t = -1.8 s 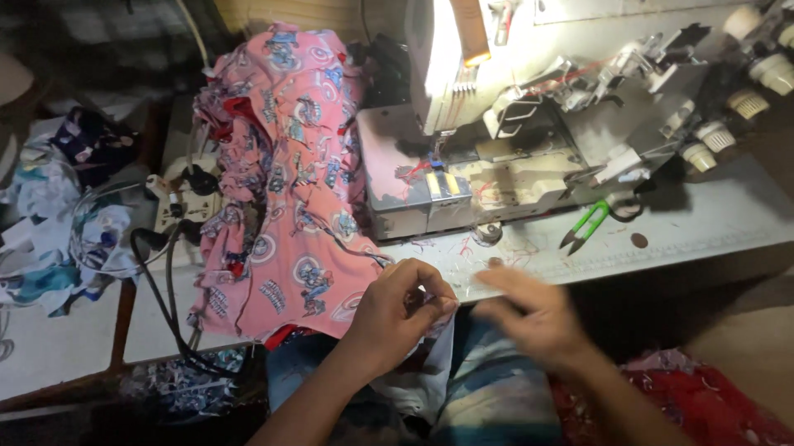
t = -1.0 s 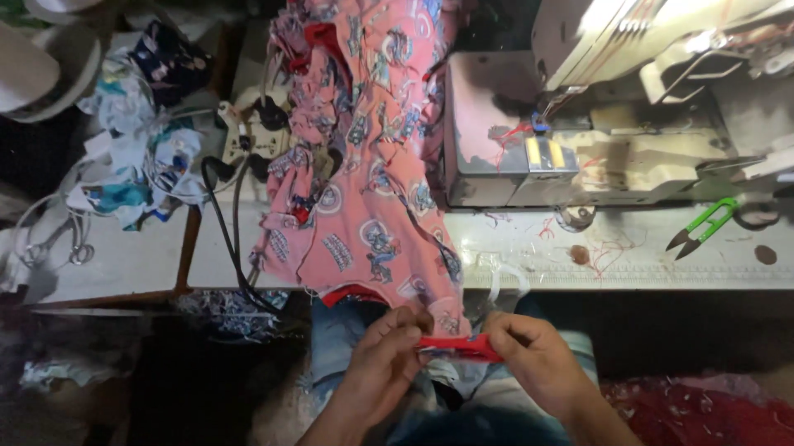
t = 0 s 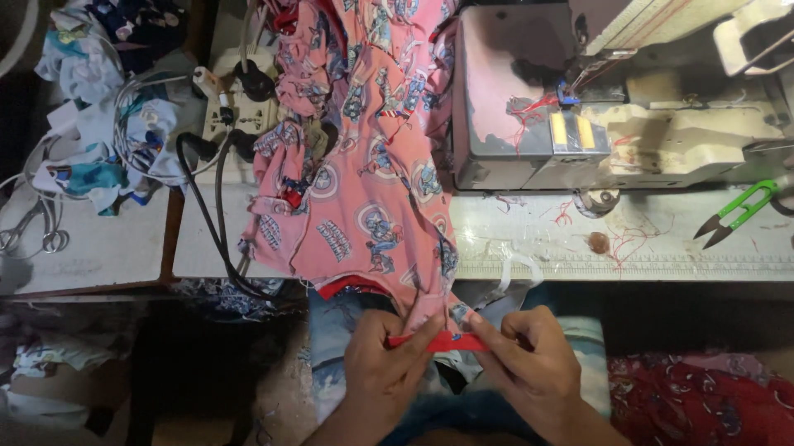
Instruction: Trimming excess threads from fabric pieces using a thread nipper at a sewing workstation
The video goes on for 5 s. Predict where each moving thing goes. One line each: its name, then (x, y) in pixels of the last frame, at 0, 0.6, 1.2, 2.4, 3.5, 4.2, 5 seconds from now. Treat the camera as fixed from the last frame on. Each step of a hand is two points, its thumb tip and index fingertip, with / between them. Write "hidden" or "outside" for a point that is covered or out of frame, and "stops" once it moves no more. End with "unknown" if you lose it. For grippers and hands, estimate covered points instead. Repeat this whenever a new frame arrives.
pink printed garment with red cuffs: (378, 235) (379, 224) (429, 162) (464, 160) (462, 134) (460, 146) (460, 158)
left hand: (428, 337)/(436, 315) (435, 340)/(442, 328) (533, 83)/(514, 95) (552, 61)/(564, 18) (575, 54)/(557, 73) (599, 131)/(549, 123) (528, 118)/(521, 99)
right hand: (476, 341)/(473, 315) (513, 335)/(509, 311) (551, 182)/(528, 203) (561, 181)/(545, 199) (609, 124)/(575, 109) (550, 169)/(542, 178) (539, 193)/(538, 178)

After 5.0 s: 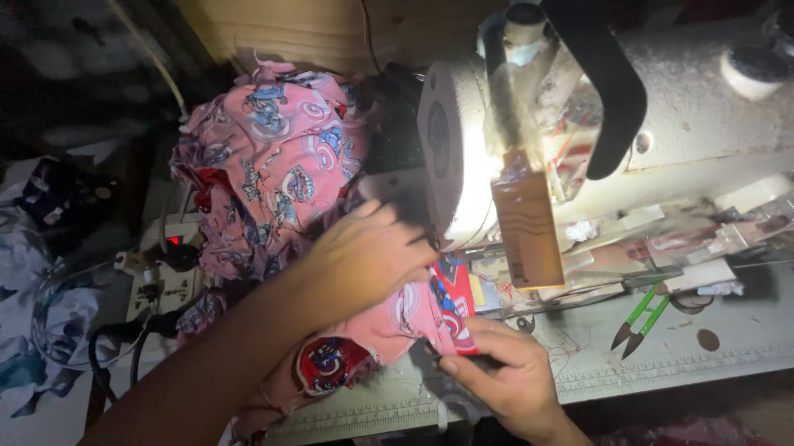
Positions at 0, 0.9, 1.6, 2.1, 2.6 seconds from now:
pink printed garment with red cuffs: (366, 332) (365, 352) (376, 344) (384, 346) (424, 317)
left hand: (426, 280)/(417, 264) (464, 345)/(432, 328) (434, 313)/(420, 295) (433, 321)/(421, 317) (469, 360)/(447, 367)
right hand: (442, 362)/(440, 346) (452, 360)/(447, 337) (448, 389)/(462, 368) (446, 363)/(455, 349) (459, 349)/(458, 340)

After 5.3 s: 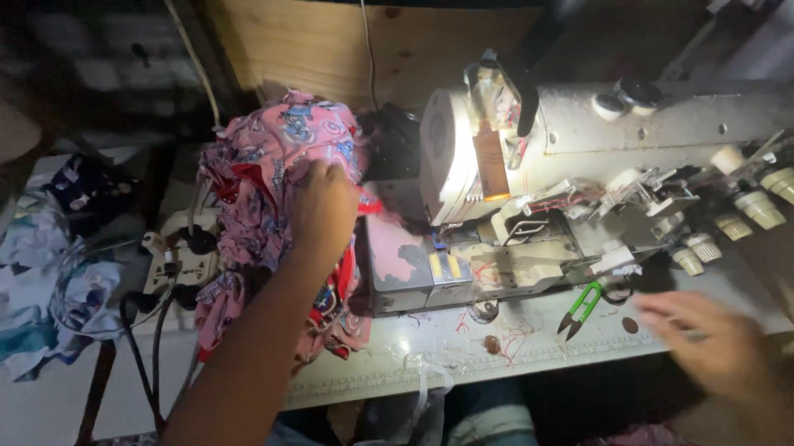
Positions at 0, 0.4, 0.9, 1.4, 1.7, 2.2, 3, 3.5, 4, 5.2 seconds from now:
green thread nipper: (581, 310) (572, 316) (425, 277) (436, 295) (434, 315) (427, 328) (420, 346) (460, 333) (452, 336) (553, 326)
pink printed garment with red cuffs: (337, 291) (309, 314) (310, 314) (314, 318) (309, 317) (312, 317) (314, 317) (316, 310) (318, 309) (251, 372)
left hand: (345, 195)/(345, 193) (392, 276)/(371, 276) (371, 299)/(363, 312) (380, 316)/(372, 333) (407, 325)/(404, 309) (366, 303)/(364, 322) (378, 319)/(369, 330) (385, 324)/(392, 313) (404, 313)/(407, 309) (51, 319)/(26, 310)
right hand: (656, 319)/(644, 299) (580, 318)/(570, 308) (416, 289)/(423, 273) (411, 294)/(407, 298) (402, 319)/(404, 318) (407, 340)/(413, 303) (391, 347)/(407, 324) (433, 325)/(439, 347) (435, 339)/(450, 323) (328, 425)/(332, 410)

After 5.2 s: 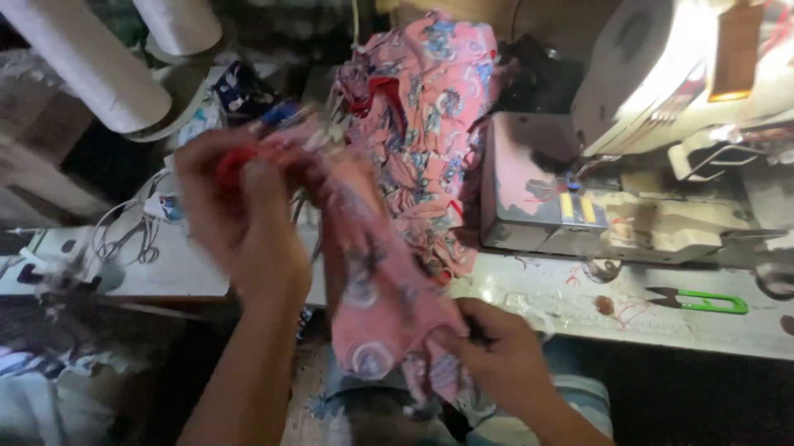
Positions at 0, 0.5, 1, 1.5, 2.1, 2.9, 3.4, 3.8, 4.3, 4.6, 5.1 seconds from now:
green thread nipper: (697, 300) (697, 300) (707, 344) (525, 405) (679, 300) (694, 303) stops
pink printed garment with red cuffs: (372, 273) (444, 264) (450, 264) (441, 264) (437, 258) (318, 266) (403, 250) (399, 253) (421, 263) (416, 258) (420, 264)
left hand: (272, 163)/(256, 152) (475, 384)/(467, 381) (487, 376)/(472, 376) (496, 412)/(495, 358) (502, 413)/(515, 345) (389, 274)/(368, 249) (411, 305)/(420, 303) (437, 340)/(439, 328) (533, 405)/(509, 387) (494, 380)/(487, 355) (476, 371)/(468, 361)
right hand: (438, 332)/(440, 322) (661, 322)/(664, 308) (706, 330)/(701, 325) (503, 400)/(517, 383) (652, 310)/(661, 291) outside/(599, 419) (517, 370)/(511, 362) (468, 352)/(464, 341) (523, 387)/(517, 381) (508, 378)/(509, 364) (520, 361)/(520, 357)

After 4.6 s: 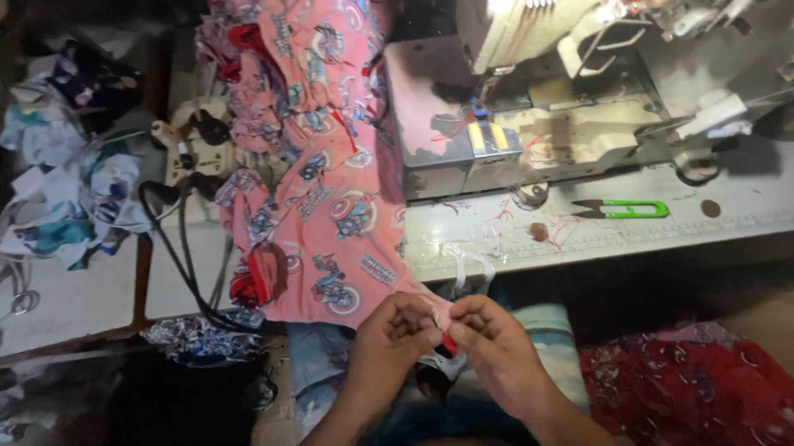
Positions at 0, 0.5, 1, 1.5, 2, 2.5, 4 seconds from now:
pink printed garment with red cuffs: (335, 229) (340, 234) (348, 239) (347, 235) (346, 235) (335, 231) (400, 156)
left hand: (440, 335)/(429, 312) (417, 333)/(407, 324) (404, 333)/(398, 338) (399, 334)/(405, 316) (396, 331)/(396, 311) (403, 334)/(404, 314) (475, 50)/(465, 57)
right hand: (454, 328)/(454, 314) (464, 308)/(464, 304) (453, 333)/(460, 341) (454, 337)/(466, 355) (449, 363)/(441, 341) (442, 334)/(436, 313) (493, 179)/(481, 193)

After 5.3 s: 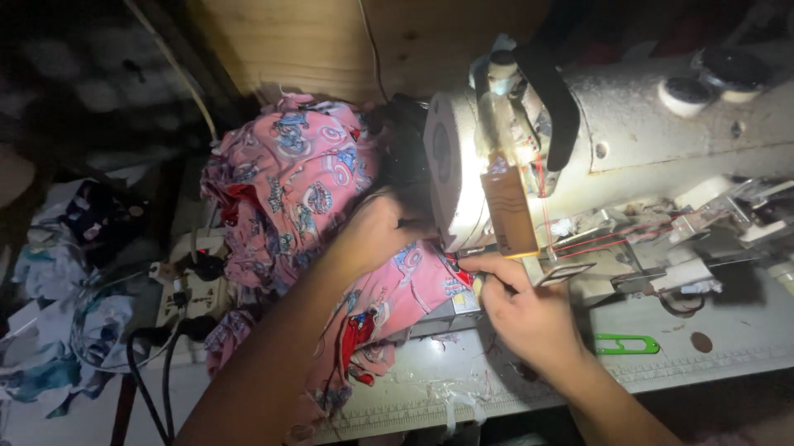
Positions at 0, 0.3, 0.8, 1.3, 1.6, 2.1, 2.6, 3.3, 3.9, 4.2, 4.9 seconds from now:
pink printed garment with red cuffs: (372, 310) (368, 317) (364, 326) (366, 340) (377, 346) (378, 355) (386, 344) (364, 339) (359, 361) (387, 350) (395, 338)
left hand: (443, 230)/(447, 214) (433, 255)/(427, 248) (428, 266)/(431, 254) (459, 288)/(442, 299) (456, 304)/(456, 292) (457, 324)/(442, 312) (441, 303)/(428, 290) (420, 259)/(429, 261) (460, 328)/(446, 326) (445, 312)/(432, 304) (460, 329)/(446, 325)
right hand: (500, 281)/(468, 268) (496, 280)/(462, 268) (480, 290)/(469, 289) (447, 309)/(444, 308) (457, 360)/(463, 366) (457, 372)/(453, 360) (450, 371)/(452, 360) (458, 326)/(459, 280) (442, 349)/(453, 358) (450, 371)/(448, 368) (452, 352)/(454, 340)

